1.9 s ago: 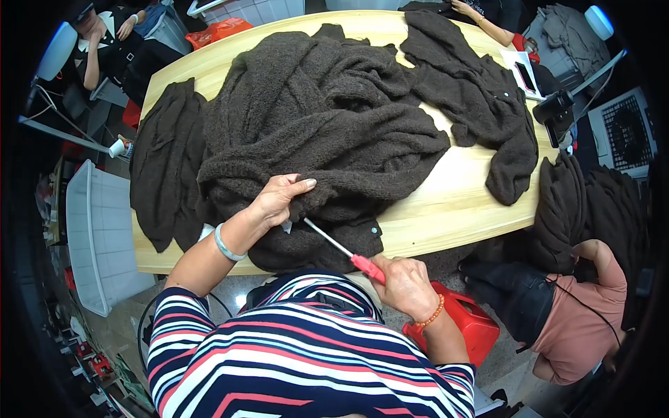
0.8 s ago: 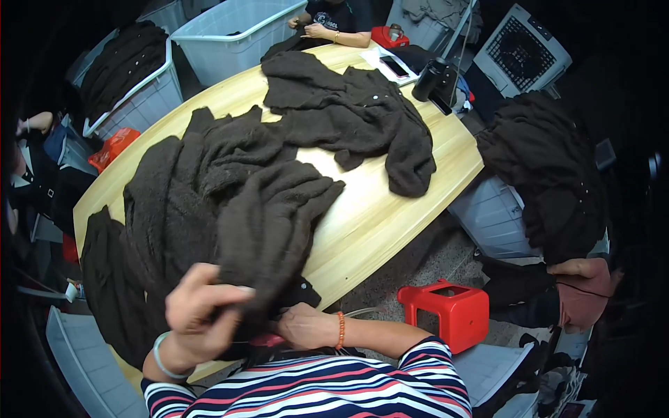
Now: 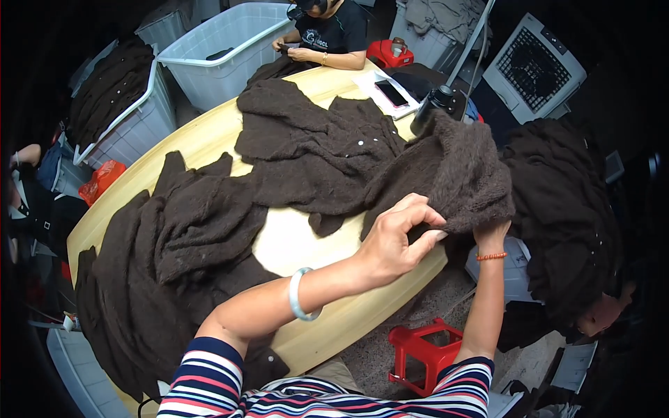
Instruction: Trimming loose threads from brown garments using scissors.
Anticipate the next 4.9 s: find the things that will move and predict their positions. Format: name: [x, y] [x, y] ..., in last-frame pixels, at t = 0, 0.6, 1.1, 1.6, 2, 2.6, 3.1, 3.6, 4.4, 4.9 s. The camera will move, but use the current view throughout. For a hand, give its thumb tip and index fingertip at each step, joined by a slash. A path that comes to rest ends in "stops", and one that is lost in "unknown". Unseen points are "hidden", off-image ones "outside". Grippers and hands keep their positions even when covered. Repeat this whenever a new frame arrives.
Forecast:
red-handled thread trimming tool: [350, 333] [431, 254] [373, 231] [367, 243] [365, 215] [379, 247] [346, 299] [342, 315] [331, 326] [332, 313]
brown knit cardigan: [450, 178] [417, 205] stops
brown knit cardigan: hidden [333, 185] [295, 217] [302, 222] [313, 220] [317, 234] [308, 238] [308, 235] [303, 254] [303, 252]
brown knit cardigan: [293, 141] [300, 126] [292, 143] [293, 141] [296, 141] [275, 172] [273, 171] [273, 185] stops
left hand: [435, 238]/[437, 225] [329, 174]/[331, 162] [282, 238]/[272, 226] [307, 244]/[292, 231] [307, 225]/[305, 217] [306, 283]/[302, 274] [302, 271]/[297, 265] [299, 288]/[294, 277] [282, 266]/[286, 263] [288, 269]/[289, 268]
right hand: [470, 205]/[481, 189] [432, 270]/[434, 250] [379, 243]/[376, 227] [374, 256]/[370, 239] [367, 231]/[367, 217] [383, 259]/[381, 243] [357, 312]/[358, 303] [352, 328]/[351, 317] [345, 338]/[349, 334] [346, 322]/[348, 317]

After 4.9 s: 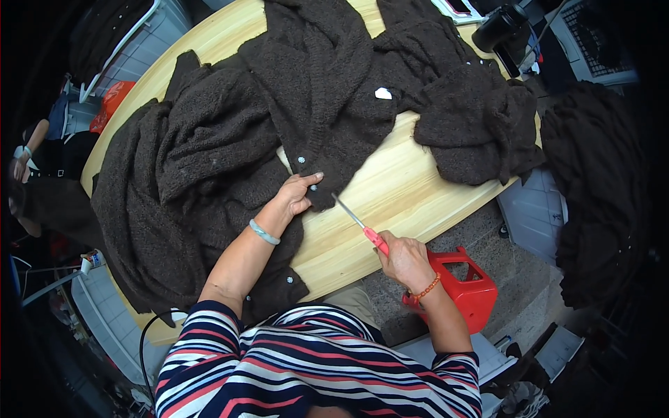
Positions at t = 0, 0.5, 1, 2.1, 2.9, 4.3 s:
red-handled thread trimming tool: [368, 232] [361, 226] [351, 204] [380, 244] [381, 255] [393, 153]
brown knit cardigan: [340, 155] [341, 157] [345, 155] [351, 149] [342, 166] [351, 177]
left hand: [321, 174]/[323, 172] [318, 168]/[323, 172] [329, 175]/[322, 182] [320, 172]/[323, 170] [340, 216]/[333, 226] [361, 152]/[354, 143]
right hand: [382, 245]/[386, 238] [375, 240]/[380, 237] [365, 220]/[372, 219] [389, 261]/[393, 254] [394, 269]/[401, 267] [384, 175]/[388, 155]

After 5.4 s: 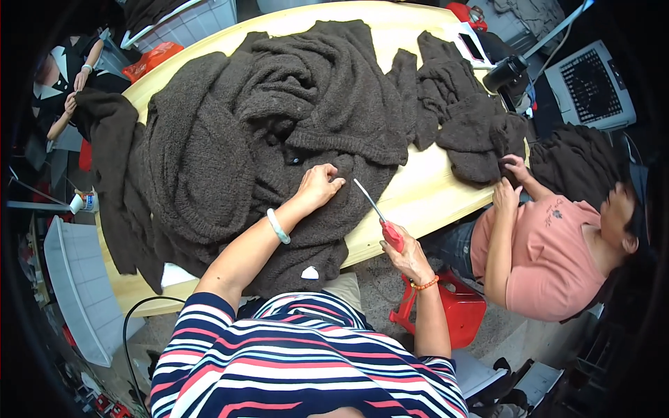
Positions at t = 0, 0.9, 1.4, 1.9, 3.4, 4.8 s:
red-handled thread trimming tool: [386, 225] [330, 210] [370, 275] [346, 286] [356, 269] [366, 263]
brown knit cardigan: [314, 214] [323, 223] [322, 222] [322, 223] [331, 215] [334, 212]
left hand: [343, 180]/[332, 165] [306, 250]/[308, 247] [299, 244]/[302, 237] [297, 231]/[301, 219] [319, 211]/[319, 209] [329, 221]/[330, 216]
right hand: [384, 243]/[387, 221] [338, 227]/[332, 204] [373, 290]/[374, 271] [355, 299]/[354, 286] [369, 283]/[373, 279] [374, 279]/[378, 271]

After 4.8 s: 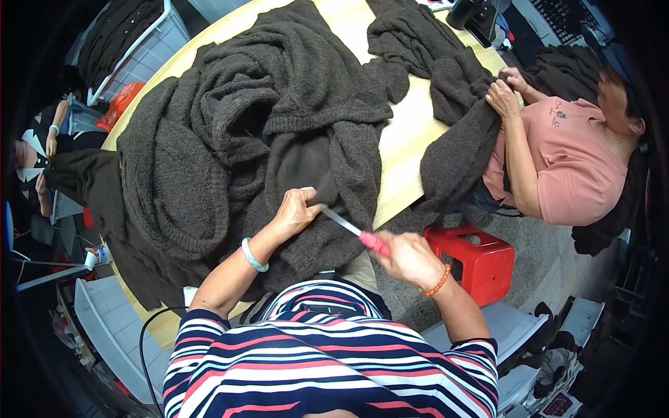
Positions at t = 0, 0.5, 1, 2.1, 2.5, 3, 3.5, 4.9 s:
red-handled thread trimming tool: [365, 237] [363, 266] [357, 278] [375, 260] [384, 260] hidden hidden [380, 149]
brown knit cardigan: [322, 193] [316, 200] [323, 200] [327, 192] [326, 194] [323, 221] [477, 158] [442, 65]
brown knit cardigan: [324, 73] [324, 73] [324, 73] [324, 73] [324, 73] [324, 73] [324, 73] [332, 100]
left hand: [319, 204]/[319, 198] [307, 218]/[307, 217] [303, 223]/[305, 222] [321, 198]/[318, 198] [294, 250]/[297, 226] [385, 319]/[405, 298] [443, 315]/[483, 281] [352, 227]/[352, 198]
right hand: [376, 253]/[380, 243] [376, 277]/[374, 261] [372, 286]/[373, 274] [384, 273]/[385, 263] [392, 275]/[389, 260] [359, 267]/[350, 245] [514, 180]/[523, 152] [382, 163]/[391, 150]

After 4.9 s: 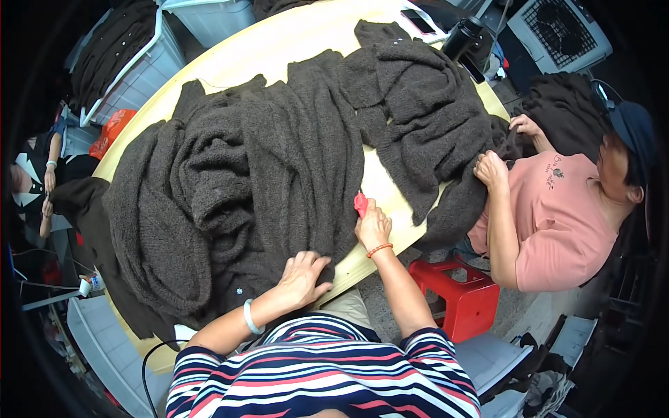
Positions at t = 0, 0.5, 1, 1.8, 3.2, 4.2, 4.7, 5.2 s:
red-handled thread trimming tool: [361, 203] [287, 234] [335, 283] [327, 268] [347, 244] [354, 202] [345, 251] [375, 218]
brown knit cardigan: [308, 167] [290, 166] [296, 179] [294, 174] [300, 159] [301, 159] [299, 155] [300, 151]
left hand: [329, 287]/[329, 260] [305, 239]/[303, 218] [281, 225]/[287, 221] [281, 228]/[285, 219] [303, 190]/[295, 161] [299, 176]/[299, 175] [302, 179]/[304, 178] [311, 149]/[311, 136]
right hand: [362, 218]/[372, 204] [308, 249]/[298, 220] [342, 294]/[342, 277] [335, 284]/[336, 270] [351, 259]/[352, 242] [357, 221]/[360, 207] [357, 259]/[355, 246] [375, 232]/[377, 214]

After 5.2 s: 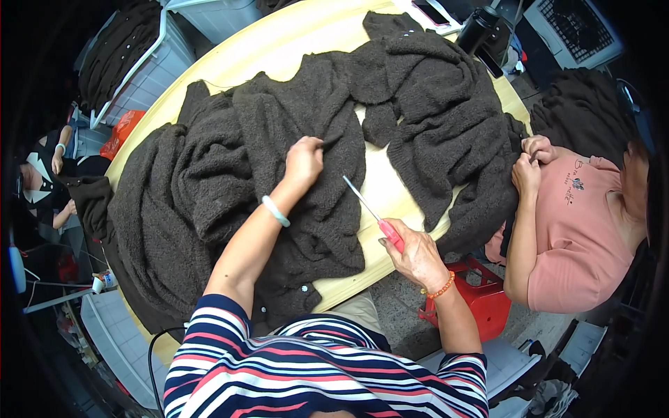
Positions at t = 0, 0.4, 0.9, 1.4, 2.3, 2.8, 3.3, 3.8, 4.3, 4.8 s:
red-handled thread trimming tool: [384, 226] [362, 222] [364, 263] [312, 243] [401, 257] [393, 251] [387, 242] [406, 274] [420, 295] [406, 272]
brown knit cardigan: [308, 152] [309, 150] [309, 162] [313, 174] [326, 164] stops
left hand: [320, 149]/[320, 136] [314, 146]/[316, 142] [319, 201]/[324, 198] [301, 272]/[298, 263] [363, 234]/[372, 210] [358, 235]/[371, 219] [354, 236]/[370, 223] [372, 241]/[383, 226] [377, 263]/[392, 252] [373, 264]/[393, 257]
right hand: [383, 241]/[386, 222] [375, 232]/[376, 222] [374, 273]/[374, 261] [311, 264]/[318, 236] [396, 267]/[402, 250] [392, 261]/[399, 256] [388, 257]/[394, 249] [404, 287]/[411, 276] [417, 306]/[423, 295] [406, 284]/[412, 278]

